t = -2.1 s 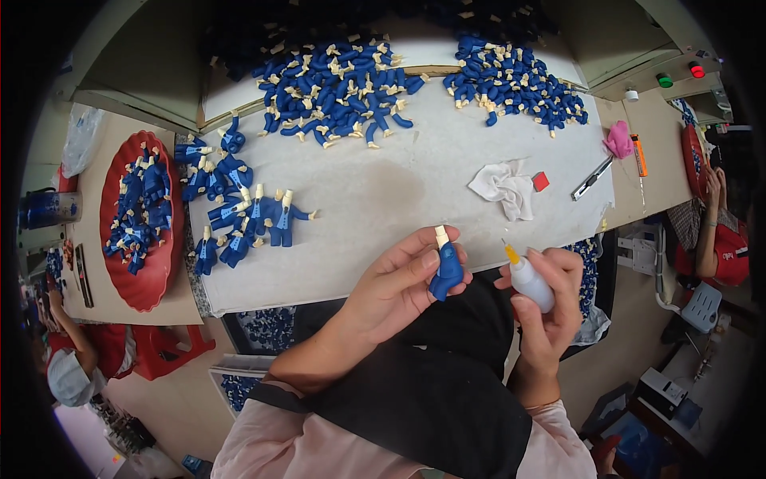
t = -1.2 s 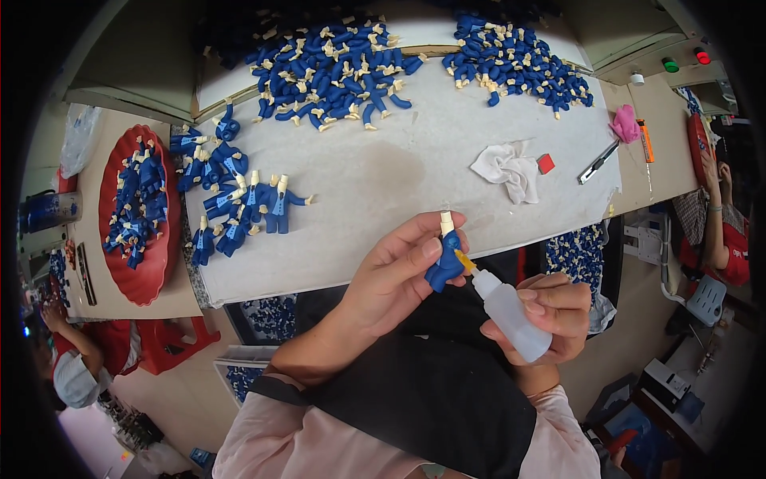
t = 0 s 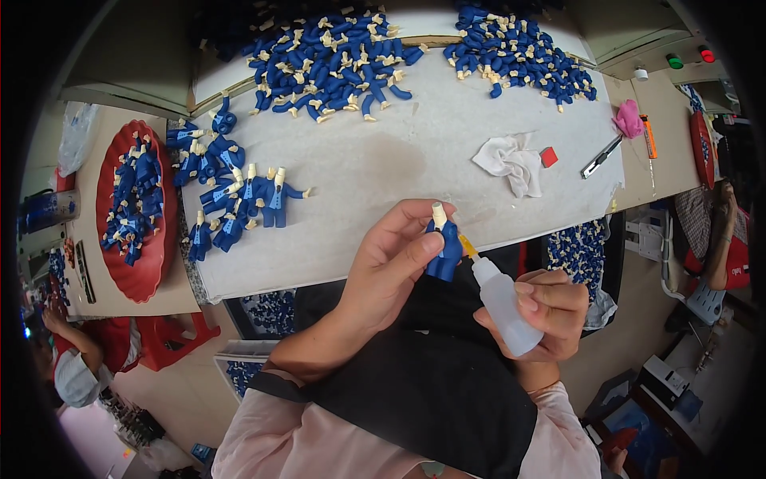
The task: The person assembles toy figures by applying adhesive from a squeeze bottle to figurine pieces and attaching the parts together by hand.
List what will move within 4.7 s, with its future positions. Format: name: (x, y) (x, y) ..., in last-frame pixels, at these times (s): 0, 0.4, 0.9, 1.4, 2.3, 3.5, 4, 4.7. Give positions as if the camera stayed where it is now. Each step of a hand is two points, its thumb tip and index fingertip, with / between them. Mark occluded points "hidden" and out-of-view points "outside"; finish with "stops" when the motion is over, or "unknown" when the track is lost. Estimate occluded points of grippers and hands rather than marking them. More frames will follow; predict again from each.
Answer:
white squeeze glue bottle with yellow nozzle: (506, 309) (505, 309) (511, 301) (521, 175) (549, 227) (529, 271) (523, 276) (500, 291)
blue toy figure body: (444, 248) (439, 238) (443, 239) (396, 221) (438, 240) (460, 244) stops
blue toy arm with cream hand: hidden hidden hidden hidden (504, 215) (490, 241) (484, 244) (477, 248)
left hand: (438, 239)/(448, 211) (436, 241)/(445, 212) (441, 242)/(449, 214) (380, 217)/(388, 187) (417, 228)/(436, 200) (456, 247)/(460, 218) (458, 252)/(464, 220) (453, 253)/(458, 231)
right hand: (464, 319)/(518, 304) (467, 321)/(517, 300) (472, 314)/(526, 289) (497, 187)/(520, 162) (508, 220)/(511, 207) (488, 249)/(497, 238) (481, 257)/(493, 242) (476, 258)/(486, 246)

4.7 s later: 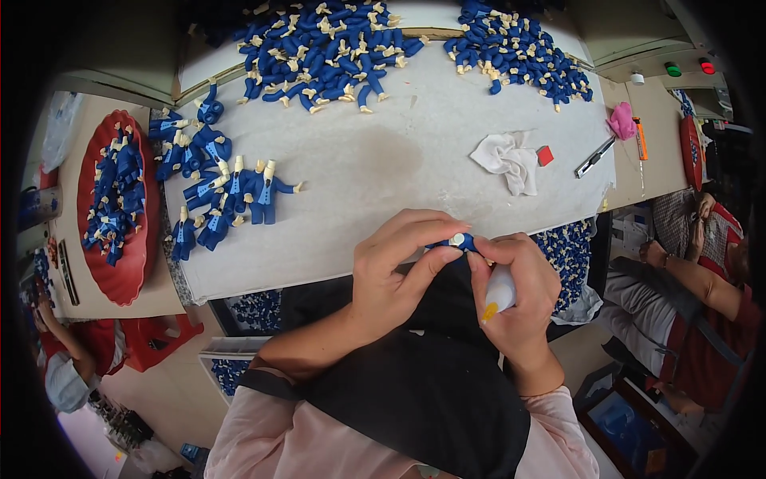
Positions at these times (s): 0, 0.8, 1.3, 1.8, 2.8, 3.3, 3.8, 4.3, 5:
white squeeze glue bottle with yellow nozzle: (499, 290) (497, 239) (490, 229) (488, 248) (542, 263) (534, 262) (509, 264) (501, 257) (485, 269)
blue toy figure body: (457, 244) (439, 222) (439, 218) (439, 208) (431, 242) (439, 234) (452, 231) (445, 233) (454, 232)
blue toy arm with cream hand: (475, 247) (459, 215) (455, 210) (456, 213) (429, 207) (435, 202) (475, 230) (465, 230) (449, 225)
left hand: (451, 251)/(456, 228) (438, 226)/(430, 205) (435, 218)/(431, 198) (427, 217)/(423, 205) (418, 223)/(457, 191) (422, 219)/(453, 184) (440, 235)/(446, 213) (438, 235)/(437, 214) (429, 225)/(432, 192)
right hand: (474, 256)/(485, 245) (460, 225)/(468, 216) (455, 219)/(463, 213) (453, 227)/(463, 213) (495, 242)/(519, 208) (478, 252)/(504, 215) (465, 241)/(482, 220) (462, 234)/(471, 226) (443, 248)/(468, 211)

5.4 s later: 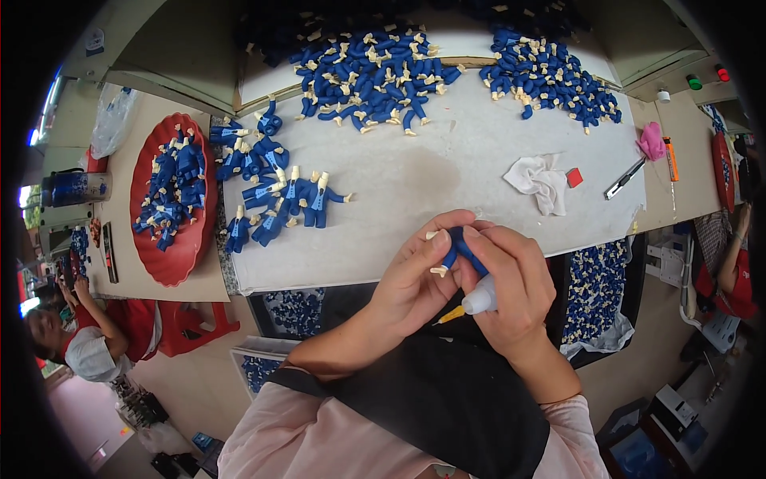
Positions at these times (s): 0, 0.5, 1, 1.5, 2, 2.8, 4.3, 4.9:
white squeeze glue bottle with yellow nozzle: (481, 297) (492, 302) (481, 316) (480, 306) (502, 278) (479, 301) (495, 296) (503, 286)
blue toy figure body: (463, 245) (470, 255) (464, 270) (460, 260) (466, 256) (460, 257) (471, 256) (480, 255)
blue toy arm with cream hand: (449, 259) (443, 255) (439, 265) (440, 257) (453, 248) (438, 252) (462, 238) (468, 236)
left hand: (439, 231)/(471, 222) (439, 227)/(480, 219) (437, 241)/(462, 241) (440, 236)/(460, 236) (462, 214)/(479, 216) (435, 230)/(459, 232) (441, 231)/(465, 233) (444, 224)/(469, 229)
right hand: (474, 261)/(476, 232) (473, 266)/(482, 240) (467, 274)/(475, 259) (464, 269)/(473, 252) (473, 244)/(490, 235) (462, 265)/(469, 245) (448, 281)/(486, 252) (454, 289)/(498, 249)

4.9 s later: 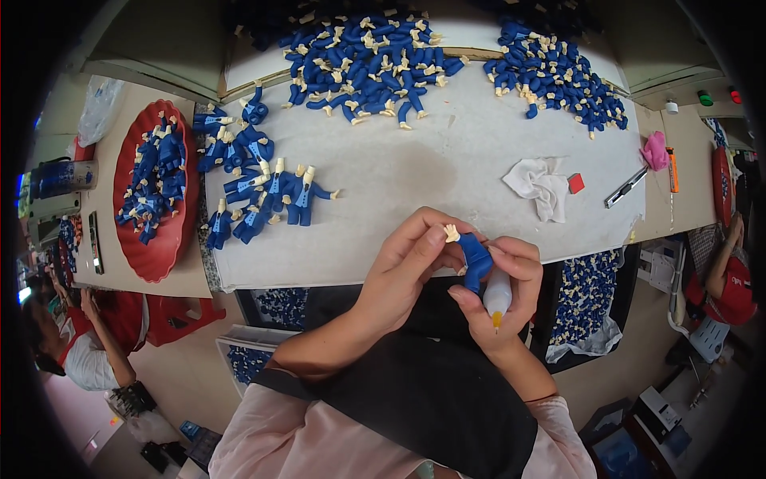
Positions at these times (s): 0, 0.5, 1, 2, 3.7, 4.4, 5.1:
white squeeze glue bottle with yellow nozzle: (497, 295) (495, 308) (503, 310) (514, 283) (535, 272) (564, 262) (586, 276)
blue toy figure body: (475, 262) (466, 271) (468, 271) (481, 247) (331, 194) stops
blue toy arm with cream hand: (463, 241) (445, 252) (436, 256) (465, 230) (349, 195) stops
blue toy figure body: hidden hidden hidden hidden hidden (451, 139) (455, 230)
left hand: (438, 228)/(464, 233) (441, 224)/(460, 229) (443, 227)/(487, 241) (465, 243)/(478, 206) outside (424, 134)/(450, 117) (449, 229)/(468, 188)
right hand: (445, 295)/(494, 255) (446, 300)/(486, 260) (455, 294)/(478, 256) (458, 276)/(494, 238) (496, 262)/(521, 229) (550, 272)/(563, 220) (582, 290)/(602, 257)

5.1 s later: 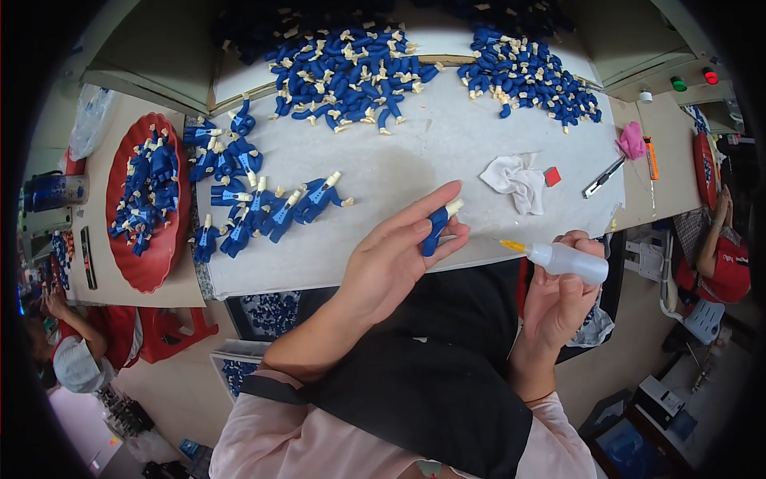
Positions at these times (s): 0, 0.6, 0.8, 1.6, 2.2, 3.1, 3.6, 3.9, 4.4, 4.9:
white squeeze glue bottle with yellow nozzle: (567, 262) (560, 295) (553, 307) (531, 311) (530, 309) (525, 312) (525, 313) (523, 314) (520, 313) (520, 307)
blue toy figure body: (437, 228) (462, 246) (465, 247) (467, 244) (465, 243) (459, 237) (463, 240) (462, 237) stops
left hand: (431, 226)/(448, 188) (454, 253)/(456, 192) (458, 255)/(460, 196) (463, 261)/(463, 196) (463, 259)/(460, 198) (453, 255)/(451, 192) (458, 259)/(458, 196) (458, 259)/(458, 196) (452, 254)/(452, 194) (452, 252)/(451, 194)
right hand: (564, 275)/(581, 243) (545, 319)/(586, 279) (511, 329)/(573, 295) (487, 334)/(546, 300) (487, 332)/(546, 300) (482, 332)/(540, 304) (481, 333)/(541, 306) (480, 331)/(541, 306) (476, 332)/(533, 304) (480, 321)/(534, 296)

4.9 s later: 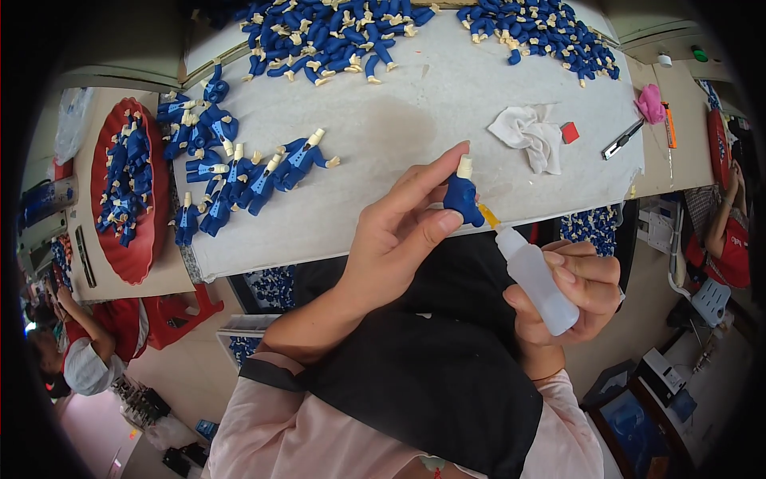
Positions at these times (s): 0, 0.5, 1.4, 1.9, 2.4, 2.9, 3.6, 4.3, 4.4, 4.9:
white squeeze glue bottle with yellow nozzle: (539, 284) (537, 281) (542, 74) (566, 201) (541, 259) (531, 275) (522, 289) (490, 316) (494, 320) (510, 284)
blue toy figure body: (462, 196) (462, 194) (423, 178) (443, 186) (467, 205) (467, 211) (464, 218) (461, 227) (462, 230) (455, 235)
blue toy arm with cream hand: (515, 56) (515, 56) (513, 62) (499, 169) (484, 217) (475, 218) (472, 228) (467, 243) stops
left hand: (457, 216)/(454, 148) (459, 215)/(454, 147) (407, 189)/(417, 132) (433, 198)/(438, 141) (462, 229)/(458, 159) (466, 237)/(468, 164) (460, 244)/(471, 175) (451, 245)/(466, 190) (453, 248)/(471, 196) (454, 251)/(461, 212)
right hand: (491, 298)/(556, 271) (489, 301)/(554, 265) (527, 74)/(525, 55) (509, 185)/(514, 167) (483, 229)/(499, 217) (480, 227)/(495, 218) (483, 237)/(488, 229) (466, 264)/(477, 259) (467, 271)/(479, 266) (458, 253)/(491, 246)

